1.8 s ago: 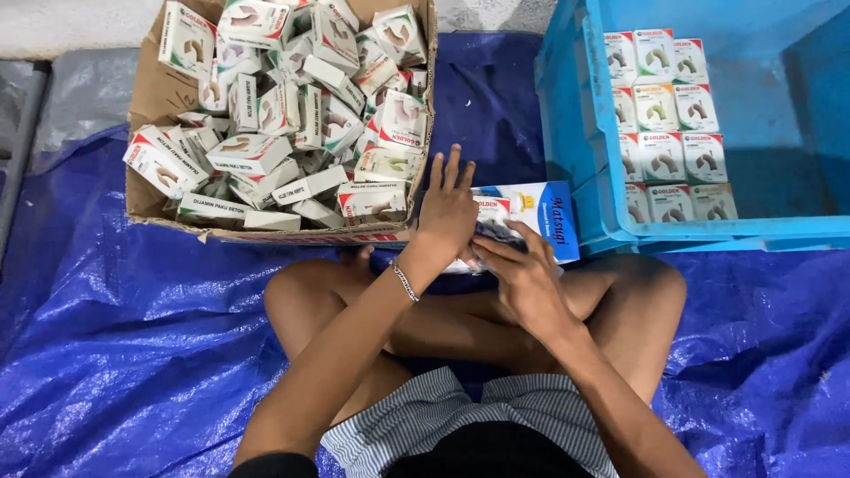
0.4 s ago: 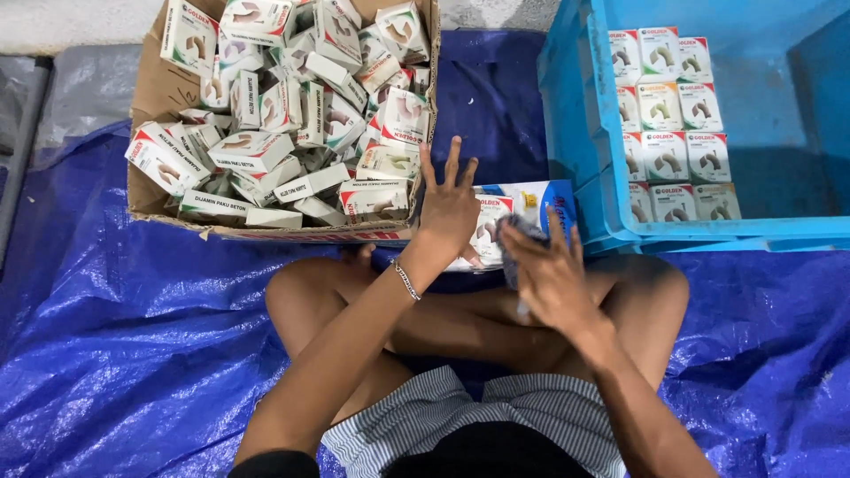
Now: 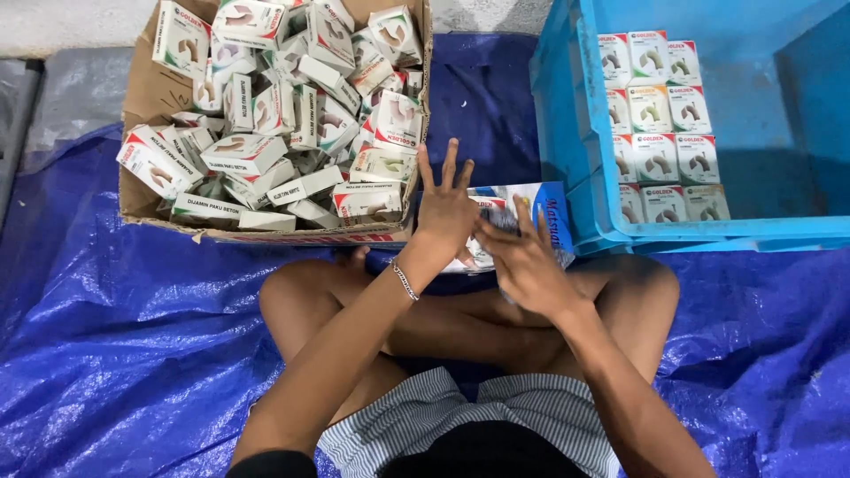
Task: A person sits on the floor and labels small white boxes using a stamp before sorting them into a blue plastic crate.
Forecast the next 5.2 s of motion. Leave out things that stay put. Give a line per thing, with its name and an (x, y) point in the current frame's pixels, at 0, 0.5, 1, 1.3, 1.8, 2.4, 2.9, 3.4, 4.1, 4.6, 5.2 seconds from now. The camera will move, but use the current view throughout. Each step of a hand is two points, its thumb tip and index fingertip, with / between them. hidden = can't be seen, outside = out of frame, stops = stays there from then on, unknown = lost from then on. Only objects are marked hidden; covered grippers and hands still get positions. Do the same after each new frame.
dark blue patterned cloth: (502, 234) (522, 250) (518, 251) (508, 264) (512, 275) (531, 248) (517, 214) (493, 247) (503, 218) (502, 224) (500, 225)
small white Golden box with brown picture: (486, 226) (488, 233) (496, 223) (489, 209) (492, 211) (493, 207) (486, 233) stops
left hand: (456, 223)/(457, 217) (478, 265)/(488, 202) (502, 197)/(476, 235) (482, 166)/(471, 165) (492, 174)/(473, 177) (494, 242)/(467, 184) (462, 257)/(476, 192) (462, 256)/(474, 197) (470, 267)/(472, 196) stops
right hand: (501, 260)/(474, 236) (538, 255)/(522, 220) (540, 235)/(547, 211) (520, 242)/(523, 229) (516, 256)/(524, 240) (535, 261)/(536, 233) (523, 225)/(515, 219) (500, 263)/(484, 264) (513, 234)/(493, 224) (509, 242)/(489, 232) (511, 241)/(490, 233)

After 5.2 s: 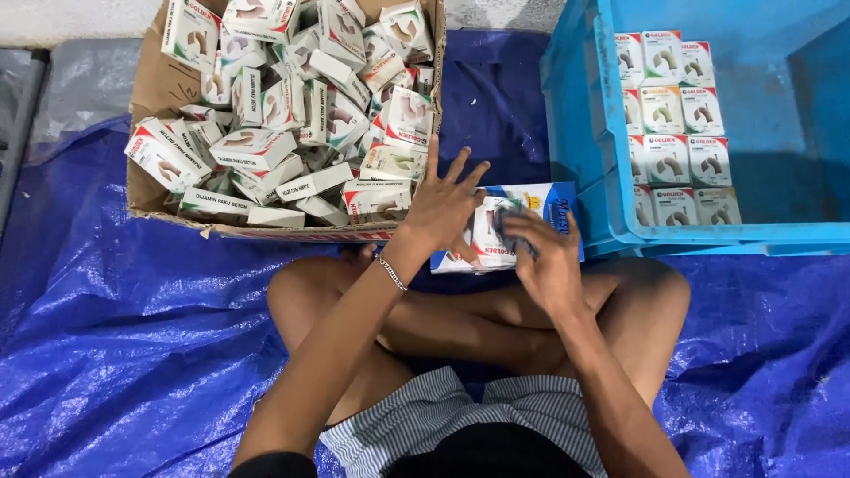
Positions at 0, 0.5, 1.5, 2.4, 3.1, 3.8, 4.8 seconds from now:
dark blue patterned cloth: (511, 226) (498, 238) (492, 236) (504, 220) (490, 219) (489, 225) (505, 215)
left hand: (481, 266)/(483, 196) (473, 240)/(485, 196) (476, 261)/(480, 195) (477, 261)/(481, 196) (477, 258)/(479, 197) (474, 256)/(480, 195) (480, 263)/(482, 194)
right hand: (522, 242)/(501, 234) (517, 263)/(496, 231) (516, 276)/(479, 239) (541, 258)/(506, 206) (518, 255)/(481, 213) (517, 274)/(477, 228) (532, 251)/(502, 202)

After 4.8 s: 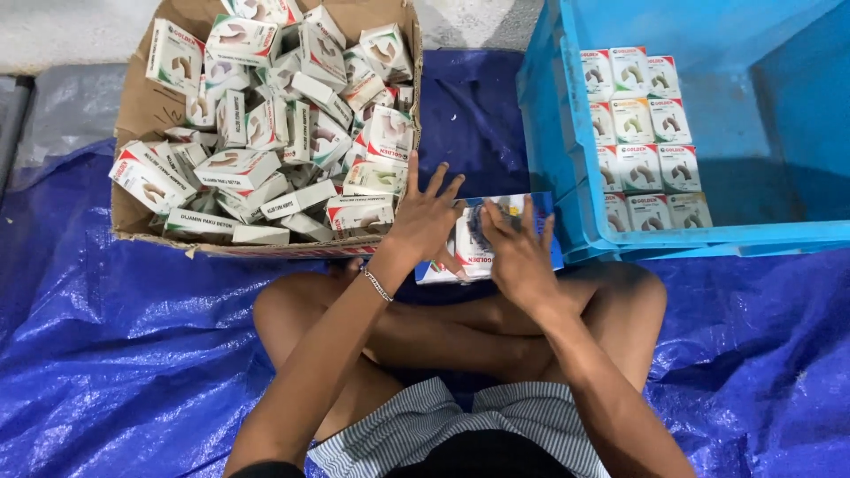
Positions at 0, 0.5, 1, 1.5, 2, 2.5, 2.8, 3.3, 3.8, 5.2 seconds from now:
dark blue patterned cloth: (486, 226) (493, 230) (488, 252) (510, 223) (500, 219) (506, 223) (506, 212) (509, 227) (512, 240) (512, 240)
small white Golden box with brown picture: (475, 243) (476, 243) (477, 240) (475, 242) (471, 241) (470, 241) (467, 246) (458, 243) (582, 149) (677, 49)
left hand: (464, 273)/(464, 206) (463, 272)/(464, 207) (461, 271)/(463, 207) (457, 272)/(452, 206) (457, 254)/(448, 202) (475, 270)/(433, 247) (454, 263)/(448, 211) (442, 278)/(449, 199) (551, 197)/(563, 94) (666, 76)/(664, 68)
right hand: (514, 260)/(483, 214) (519, 269)/(495, 222) (498, 286)/(477, 241) (519, 248)/(515, 205) (500, 238)/(507, 203) (495, 274)/(506, 220) (467, 290)/(486, 215) (465, 283)/(465, 211) (593, 198)/(597, 102) (674, 82)/(670, 43)

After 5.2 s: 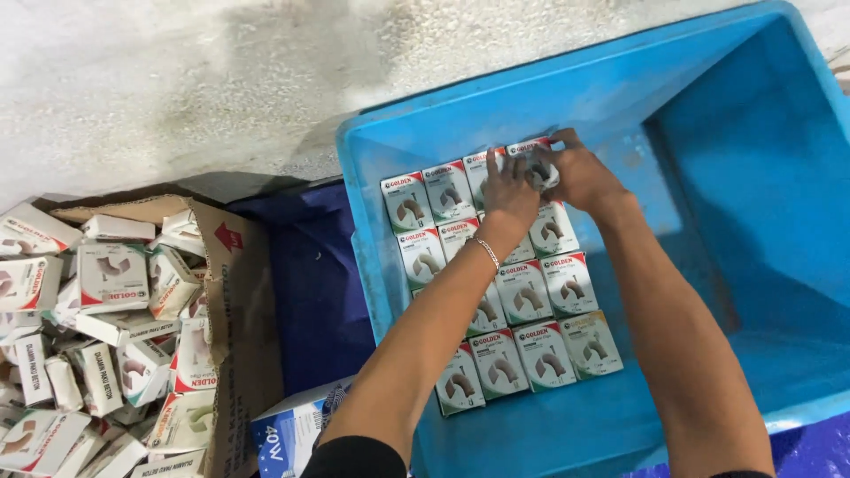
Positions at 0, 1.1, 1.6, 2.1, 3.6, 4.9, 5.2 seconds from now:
dark blue patterned cloth: (340, 396) (340, 396) (340, 396) (340, 396) (340, 396) (376, 416) (334, 417)
small white Golden box with brown picture: (533, 162) (536, 179) stops
small white Golden box with yellow-green picture: (183, 422) (183, 422) (183, 422) (178, 391) (214, 475) (318, 450) (329, 452)
left hand: (524, 198)/(527, 180) (476, 389)/(455, 368) outside/(303, 446) (164, 419)/(161, 379) outside/(170, 463) outside/(278, 447) outside/(284, 439)
right hand: (539, 197)/(526, 151) (465, 368)/(476, 353) outside/(303, 462) (130, 445)/(121, 427) outside/(156, 471) (345, 461)/(331, 431) outside/(277, 461)

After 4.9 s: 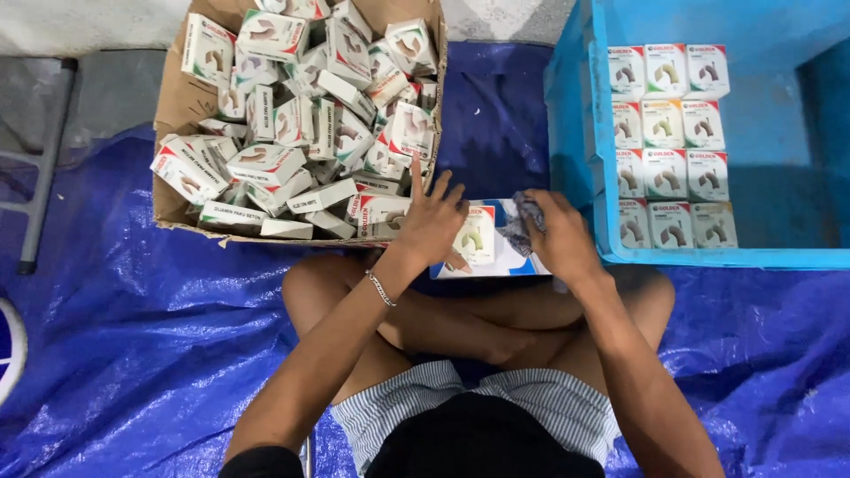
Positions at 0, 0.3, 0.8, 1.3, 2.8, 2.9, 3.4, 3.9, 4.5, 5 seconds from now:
dark blue patterned cloth: (522, 226) (494, 212) (494, 242) (502, 258) (481, 221) (483, 227) (498, 218) (492, 231) (496, 236) (492, 247)
right hand: (530, 216)/(524, 190) (485, 214)/(494, 187) (496, 260)/(483, 236) (481, 270)/(465, 256) (478, 231)/(481, 193) (478, 240)/(474, 203) (487, 217)/(490, 205) (488, 238)/(484, 221) (487, 240)/(483, 226) (481, 254)/(474, 244)

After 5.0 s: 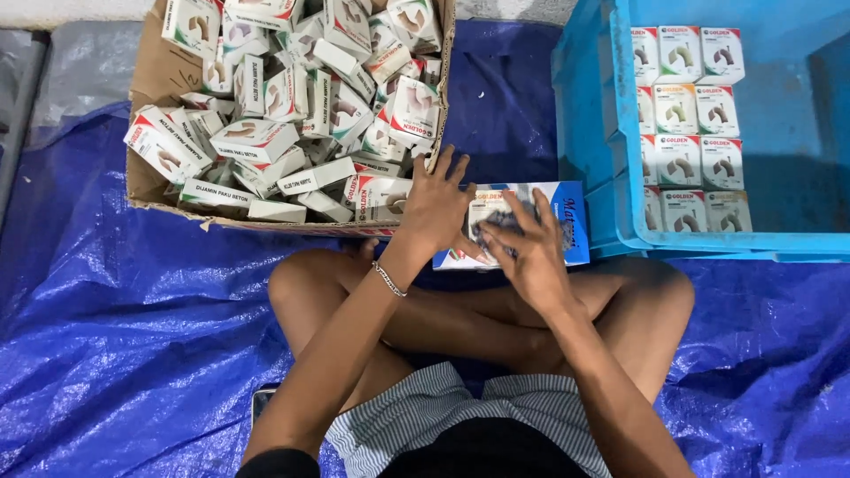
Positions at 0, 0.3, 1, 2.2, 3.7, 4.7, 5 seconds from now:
dark blue patterned cloth: (499, 234) (495, 219) (514, 233) (539, 227) (527, 244) (530, 237) (530, 237)
left hand: (480, 255)/(472, 190) (484, 255)/(471, 190) (478, 255)/(473, 191) (489, 260)/(475, 188) (493, 262)/(471, 189) (499, 225)/(474, 179) (484, 259)/(483, 194)
right hand: (489, 240)/(481, 229) (481, 222)/(477, 218) (478, 256)/(478, 240) (516, 196)/(518, 190) (517, 227)/(528, 217) (539, 213)/(548, 197) (539, 209)/(542, 196)

